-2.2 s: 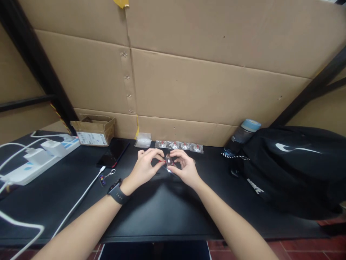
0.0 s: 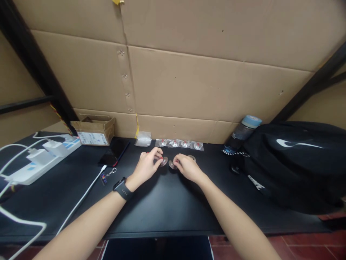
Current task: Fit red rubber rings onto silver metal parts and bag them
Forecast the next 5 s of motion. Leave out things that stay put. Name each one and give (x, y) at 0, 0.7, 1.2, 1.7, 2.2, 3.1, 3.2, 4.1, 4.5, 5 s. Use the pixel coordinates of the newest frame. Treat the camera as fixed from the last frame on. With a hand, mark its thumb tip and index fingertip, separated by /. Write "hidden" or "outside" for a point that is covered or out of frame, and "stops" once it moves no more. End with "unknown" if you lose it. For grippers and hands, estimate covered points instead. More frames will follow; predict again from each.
silver metal disc: (172, 165) (170, 162) (176, 157) (179, 155) (179, 155) (182, 164) (183, 168) (172, 166) (169, 163) (167, 162)
silver metal disc: (164, 161) (168, 162) (175, 157) (178, 155) (179, 155) (181, 164) (181, 169) (171, 166) (169, 164) (167, 163)
small red rubber piece: (174, 164) (173, 162) (179, 158) (182, 156) (182, 156) (185, 164) (186, 167) hidden hidden hidden
small red rubber piece: (162, 158) (166, 162) (172, 159) (174, 156) (174, 156) hidden hidden hidden hidden hidden
left hand: (163, 160)/(163, 155) (168, 162)/(164, 155) (145, 153)/(147, 149) (141, 152)/(145, 148) (140, 149)/(144, 143) (171, 185)/(178, 177) (170, 186)/(178, 175) (167, 192)/(177, 177) (166, 189)/(174, 177) (161, 167)/(163, 165)
right hand: (175, 162)/(175, 165) (170, 170)/(168, 156) (174, 165)/(175, 152) (178, 162)/(179, 149) (177, 162)/(179, 148) (181, 172)/(180, 162) (182, 177)/(180, 167) (176, 168)/(174, 161) (172, 163)/(170, 156) (173, 166)/(172, 165)

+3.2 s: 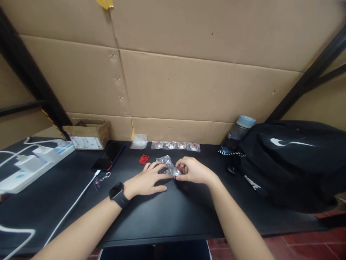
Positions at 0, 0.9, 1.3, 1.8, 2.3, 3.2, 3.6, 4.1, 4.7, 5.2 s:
silver metal disc: (178, 170) (167, 168) (164, 165) (163, 165) (165, 166) (165, 164) (164, 164) (164, 147) stops
silver metal disc: (177, 171) (167, 169) (165, 166) (163, 166) (165, 167) (165, 165) (164, 164) (165, 148) hidden hidden
small red rubber piece: (182, 169) hidden hidden hidden hidden (167, 164) (165, 163) hidden hidden hidden
small clear plastic bag: (167, 165) (164, 166) (163, 168) (163, 170) (164, 166) (164, 165) (163, 164) (164, 147) stops
left hand: (166, 189)/(174, 178) (163, 196)/(173, 179) (162, 193)/(170, 180) (157, 170)/(158, 168) (159, 166)/(157, 165) (158, 163)/(158, 156) (155, 163)/(157, 155) (141, 157)/(141, 157) (144, 157)/(144, 159) (146, 159)/(145, 161)
right hand: (178, 179)/(176, 169) (172, 171)/(170, 163) (168, 165)/(166, 158) (168, 169)/(168, 167) (171, 165)/(169, 162) (169, 168)/(167, 157) (170, 164)/(170, 156) (170, 148)/(171, 143) (186, 166)/(183, 157) (185, 162)/(184, 156)

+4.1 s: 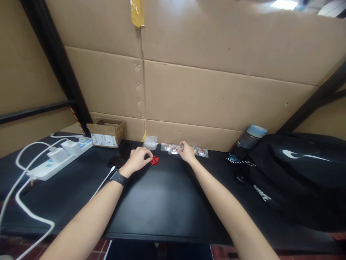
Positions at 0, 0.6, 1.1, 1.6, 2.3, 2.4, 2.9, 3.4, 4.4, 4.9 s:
silver metal disc: hidden (195, 164) (195, 163) (180, 164) (172, 163) (172, 163) (173, 164) (172, 165) (179, 175) (179, 175)
small red rubber piece: hidden hidden hidden (162, 157) (168, 163) (169, 163) (171, 164) (170, 166) (180, 175) (180, 175)
left hand: (152, 158)/(152, 158) (155, 158)/(154, 159) (156, 160)/(155, 162) (162, 157)/(161, 159) (170, 164)/(171, 165) (171, 164)/(171, 164) (170, 164)/(171, 166) (170, 166)/(171, 167) (153, 164)/(155, 164) (159, 166)/(158, 169)
right hand: (179, 151)/(180, 146) (194, 171)/(191, 161) (194, 167)/(193, 161) (179, 170)/(178, 161) (171, 172)/(174, 162) (170, 172)/(174, 163) (172, 168)/(173, 167) (174, 168)/(173, 169) (195, 171)/(191, 162) (195, 168)/(191, 162)

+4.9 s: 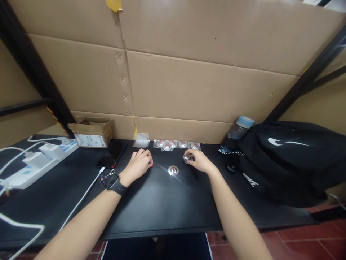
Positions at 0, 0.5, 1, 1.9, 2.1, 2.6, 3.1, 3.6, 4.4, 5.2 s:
silver metal disc: (173, 170) (173, 170) (173, 170) (173, 170) (173, 170) (173, 170) (173, 170) (172, 169) (166, 161) (171, 158)
silver metal disc: (188, 157) (167, 157) (163, 158) (163, 160) (163, 160) (163, 159) (161, 163) (163, 163) (165, 161) (170, 158)
small red rubber piece: (174, 170) (174, 170) hidden hidden hidden hidden hidden (173, 168) (169, 162) (174, 158)
small red rubber piece: (152, 165) (162, 157) (161, 158) (161, 159) (161, 159) (161, 160) (161, 161) (161, 162) (162, 162) (166, 158)
left hand: (152, 163)/(151, 166) (161, 157)/(160, 157) (161, 160)/(160, 156) (160, 161)/(159, 160) (160, 161)/(160, 160) (159, 157)/(162, 156) (165, 165)/(165, 165) (160, 162)/(162, 163) (164, 161)/(164, 160) (141, 152)/(142, 147)
right hand: (188, 162)/(184, 156) (167, 164)/(167, 152) (163, 167)/(164, 154) (163, 169)/(167, 160) (164, 168)/(166, 160) (169, 160)/(167, 161) (168, 162)/(166, 163) (175, 169)/(174, 169) (167, 161)/(165, 154) (169, 163)/(169, 152)

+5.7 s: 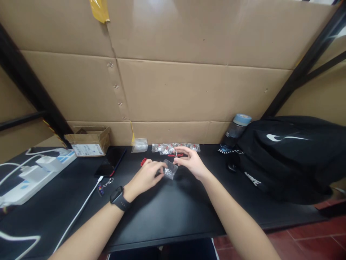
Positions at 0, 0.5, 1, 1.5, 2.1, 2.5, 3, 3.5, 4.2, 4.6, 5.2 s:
silver metal disc: (176, 155) (176, 166) (180, 172) (174, 171) (169, 167) (167, 167) (166, 170) (164, 169) (169, 160) (176, 153) (176, 152)
silver metal disc: (175, 155) (175, 167) (179, 172) (172, 172) (169, 168) (167, 167) (166, 170) (164, 169) (169, 161) (177, 153) hidden
small red rubber piece: (180, 155) (181, 165) (178, 168) (176, 170) (172, 167) (169, 166) (167, 170) (169, 165) (170, 160) hidden hidden
small clear plastic bag: (170, 170) (167, 168) (169, 167) (167, 168) (170, 173) (168, 171) (166, 170) (164, 169) (168, 160) (176, 153) (176, 152)
left hand: (162, 173)/(166, 169) (168, 187)/(174, 179) (166, 190)/(175, 179) (165, 189)/(176, 181) (161, 180)/(169, 178) (162, 172)/(162, 170) (161, 169)/(158, 169) (163, 176)/(163, 162) (157, 166)/(157, 157) (143, 158)/(142, 155) (145, 165)/(144, 166)
right hand: (175, 160)/(174, 149) (179, 174)/(172, 165) (179, 181)/(179, 173) (176, 178)/(172, 170) (168, 170)/(167, 161) (173, 171)/(172, 168) (172, 168)/(170, 162) (170, 172)/(166, 165) (176, 160)/(176, 154) (183, 153)/(184, 150) (187, 166)/(184, 159)

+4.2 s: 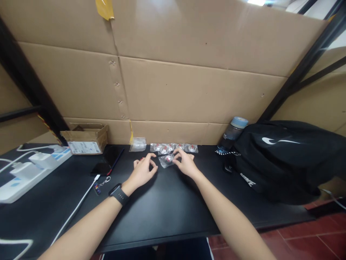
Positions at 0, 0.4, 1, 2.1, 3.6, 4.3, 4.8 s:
silver metal disc: (168, 160) (175, 153) stops
silver metal disc: (168, 161) (175, 154) hidden hidden hidden hidden hidden
small clear plastic bag: (167, 160) (175, 153) stops
silver metal disc: hidden hidden (185, 161) (166, 162) (163, 165) (169, 173) (171, 173)
small red rubber piece: hidden hidden hidden (155, 163) (158, 164) (171, 172) (173, 172)
left hand: (156, 166)/(156, 157) (141, 157)/(140, 155) (143, 165)/(142, 165) (156, 164)/(155, 162) (160, 164)/(160, 164) (144, 163)/(149, 157) (144, 164)/(143, 164)
right hand: (174, 160)/(174, 154) (181, 154)/(182, 150) (185, 166)/(182, 160) (164, 168)/(165, 159) (164, 164)/(162, 166) (172, 167)/(172, 169) (186, 167)/(184, 162)

